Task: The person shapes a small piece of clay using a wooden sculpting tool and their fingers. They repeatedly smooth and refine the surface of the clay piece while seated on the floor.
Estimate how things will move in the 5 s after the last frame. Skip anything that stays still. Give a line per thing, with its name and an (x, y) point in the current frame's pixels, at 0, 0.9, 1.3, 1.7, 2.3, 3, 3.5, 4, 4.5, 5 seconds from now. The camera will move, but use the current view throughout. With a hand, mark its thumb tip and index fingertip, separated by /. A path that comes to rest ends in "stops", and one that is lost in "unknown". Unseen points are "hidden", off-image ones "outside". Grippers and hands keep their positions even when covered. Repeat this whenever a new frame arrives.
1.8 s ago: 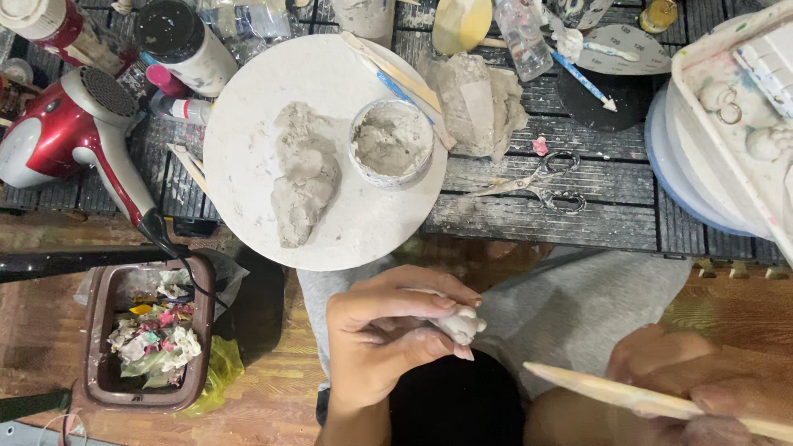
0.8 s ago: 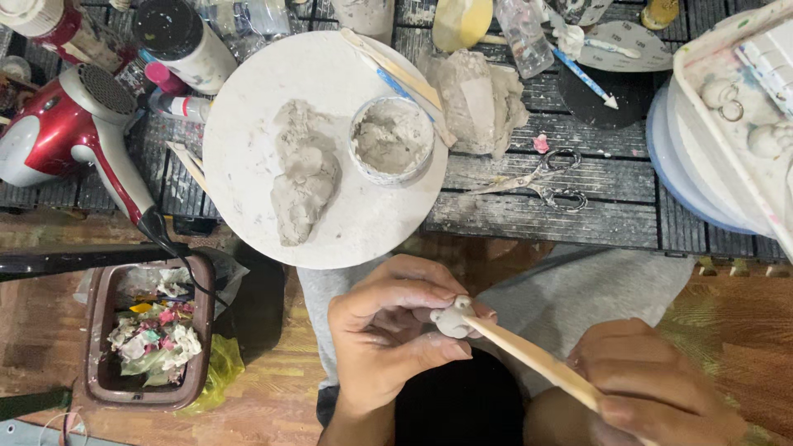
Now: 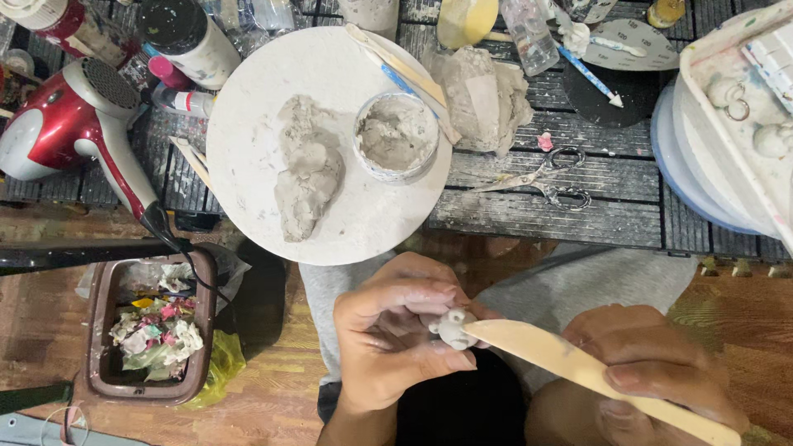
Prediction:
small gray clay figurine: (455, 328) (460, 325) (475, 332) (485, 340) (491, 345) (491, 345) (487, 347) (490, 351) (494, 369) (491, 370)
wooden sculpting knife: (602, 379) (623, 392) (631, 354) (633, 354) (636, 360) (647, 363) (643, 367) (642, 372) (629, 368) (632, 373)
left hand: (467, 358)/(452, 297) (466, 353)/(446, 292) (467, 359)/(458, 305) (471, 365)/(473, 304) (473, 363)/(478, 309) (471, 357)/(479, 310) (469, 362)/(476, 316) (467, 361)/(486, 317) (481, 359)/(510, 340) (481, 358)/(509, 339)
right hand: (606, 391)/(618, 367) (656, 418)/(662, 383) (661, 358)/(641, 337) (666, 351)/(641, 332) (669, 355)/(650, 340) (676, 359)/(659, 344) (673, 361)/(662, 346) (671, 363)/(653, 350) (657, 363)/(636, 347) (668, 365)/(661, 357)

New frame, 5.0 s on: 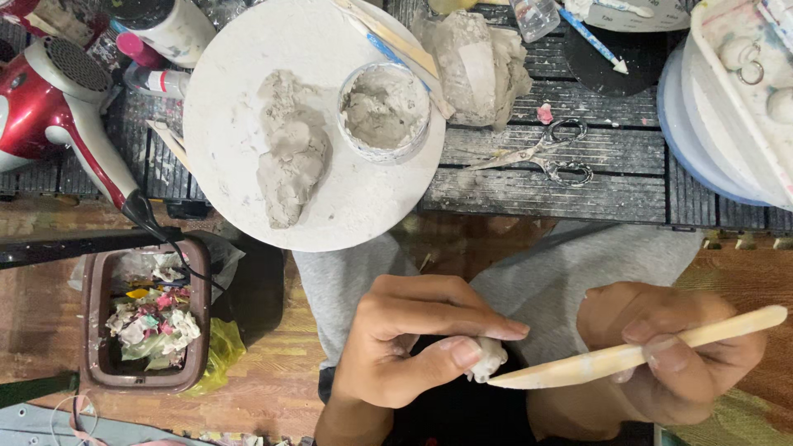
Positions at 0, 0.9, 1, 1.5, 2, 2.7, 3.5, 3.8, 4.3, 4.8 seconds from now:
small gray clay figurine: (487, 358) (494, 341) (493, 341) (491, 341) (486, 328) (487, 331) (484, 310) (487, 317) (481, 322) (478, 318)
wooden sculpting knife: (637, 353) (651, 337) (647, 337) (644, 344) (643, 317) (632, 316) (626, 309) (633, 312) (634, 319) (623, 317)
left hand: (475, 346)/(506, 324) (474, 342)/(498, 309) (472, 343)/(496, 310) (471, 343)/(494, 313) (468, 329)/(487, 294) (467, 343)/(488, 304) (470, 316)/(484, 282) (471, 313)/(487, 289) stops
right hand: (675, 345)/(669, 337) (690, 323)/(666, 319) (684, 328)/(663, 323) (685, 329)/(663, 324) (688, 324)/(660, 298) (703, 322)/(646, 297) (673, 315)/(639, 293) (686, 322)/(648, 296) (698, 327)/(647, 302) (681, 317)/(646, 311)

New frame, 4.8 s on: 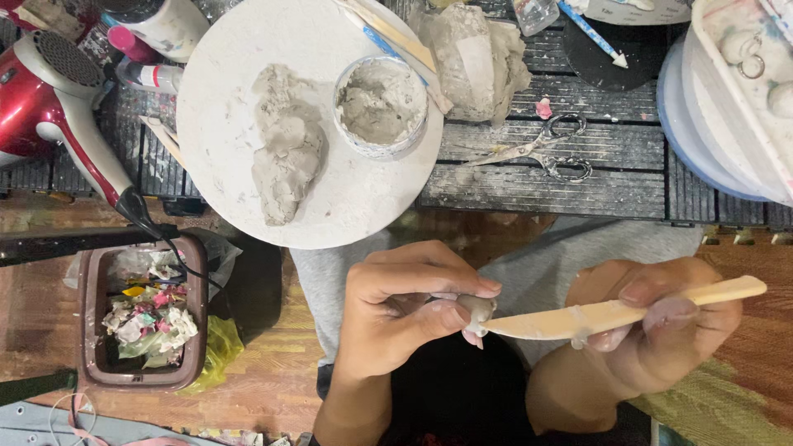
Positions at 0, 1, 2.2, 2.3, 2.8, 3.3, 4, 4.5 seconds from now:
small gray clay figurine: (476, 312) (447, 299) (451, 298) (452, 299) (466, 319) (469, 319) (467, 323) (471, 327)
left hand: (467, 314)/(481, 283) (431, 325)/(440, 268) (445, 328)/(443, 270) (444, 329)/(445, 270) (451, 345)/(461, 287) (449, 341)/(462, 284) (451, 347)/(458, 291) (453, 350)/(462, 294)
right hand: (684, 310)/(648, 305) (661, 326)/(624, 295) (661, 309)/(625, 298) (667, 310)/(624, 296) (666, 306)/(622, 288) (677, 297)/(630, 289) (680, 305)/(639, 297) (660, 316)/(623, 304)

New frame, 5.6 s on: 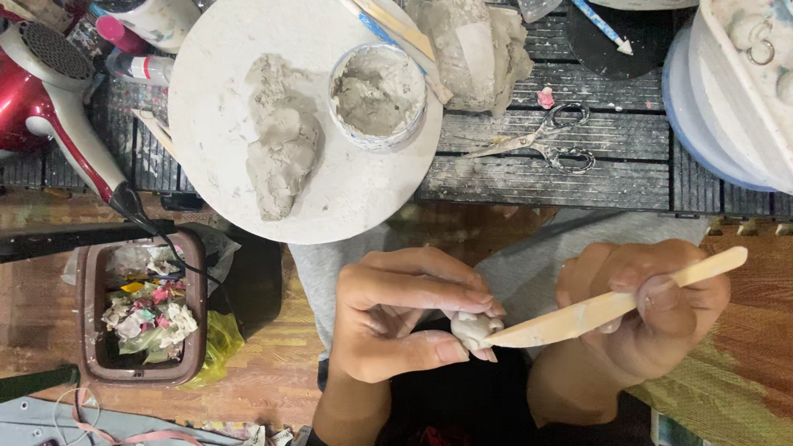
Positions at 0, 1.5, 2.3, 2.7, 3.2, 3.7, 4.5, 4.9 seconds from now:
small gray clay figurine: (473, 330) (451, 291) (465, 319) (475, 338) (479, 349) (480, 353) (487, 355) (490, 357)
wooden sculpting knife: (616, 304) (648, 304) (607, 312) (618, 324) (619, 334) (635, 343) (650, 346) (642, 343)
left hand: (452, 351)/(468, 297) (441, 317)/(417, 270) (451, 347)/(438, 292) (450, 362)/(457, 301) (450, 343)/(479, 317) (459, 341)/(484, 320) (466, 342)/(492, 324) (474, 346)/(491, 327)
right hand: (663, 284)/(632, 284) (670, 320)/(650, 289) (638, 301)/(620, 289) (650, 315)/(634, 300) (643, 325)/(630, 309) (669, 335)/(649, 319) (688, 334)/(663, 320) (670, 337)/(647, 327)

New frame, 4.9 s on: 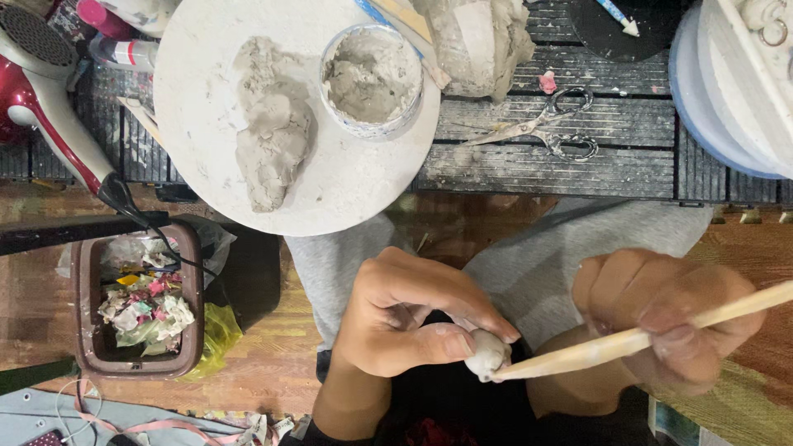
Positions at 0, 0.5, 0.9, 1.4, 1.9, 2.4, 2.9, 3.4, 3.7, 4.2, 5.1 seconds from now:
small gray clay figurine: (487, 354) (465, 290) (463, 302) (468, 326) (472, 331) (477, 338) (463, 328) stops
wooden sculpting knife: (644, 338) (651, 341) (627, 327) (614, 326) (653, 322) (620, 321) (623, 324) (622, 326) (610, 325) (618, 321) (613, 325)
left hand: (470, 343)/(489, 323) (458, 321)/(443, 253) (451, 329)/(445, 290) (458, 345)/(444, 316) (455, 350)/(453, 311) (461, 360)/(460, 317) (447, 350)/(447, 303) (453, 354)/(458, 301) (461, 355)/(463, 307) (458, 356)/(459, 306) (464, 343)/(456, 309)
right hand: (673, 332)/(650, 321) (692, 342)/(682, 325) (687, 330)/(646, 299) (673, 327)/(626, 297) (734, 322)/(669, 293) (679, 318)/(636, 296) (675, 327)/(643, 298) (673, 336)/(642, 302) (678, 335)/(639, 300) (688, 334)/(645, 298) (668, 344)/(643, 303)

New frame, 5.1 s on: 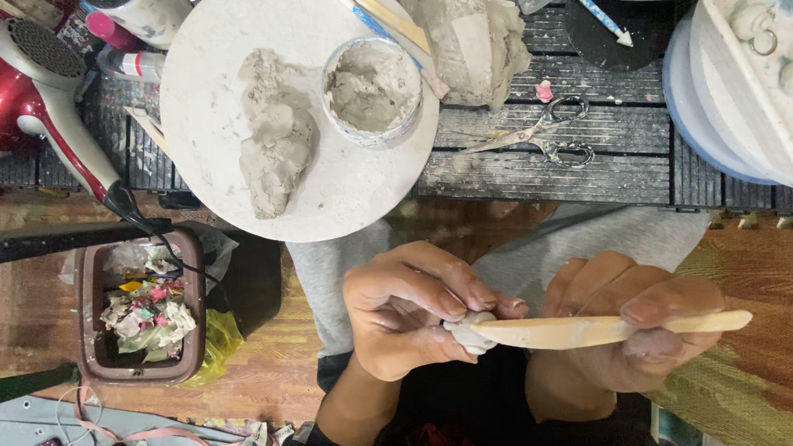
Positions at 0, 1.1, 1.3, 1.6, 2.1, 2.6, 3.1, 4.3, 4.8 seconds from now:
small gray clay figurine: (470, 333) (469, 306) (473, 312) (478, 318) (482, 287) (485, 297) (493, 311) (499, 323) (505, 326)
wooden sculpting knife: (611, 328) (641, 328) (634, 325) (630, 314) (647, 290) (646, 320) (650, 333) stops
left hand: (465, 346)/(457, 312) (449, 330)/(448, 276) (450, 338)/(454, 283) (457, 343)/(459, 289) (458, 307)/(456, 283) (450, 299)/(470, 277) (459, 306)/(483, 286) (472, 312)/(490, 295) (479, 320)/(497, 304)
right hand: (664, 346)/(640, 306) (699, 337)/(666, 307) (677, 328)/(647, 303) (683, 312)/(640, 294) (714, 290)/(669, 273) (679, 332)/(648, 315) (708, 337)/(654, 321) (749, 369)/(675, 332) (759, 350)/(678, 325)

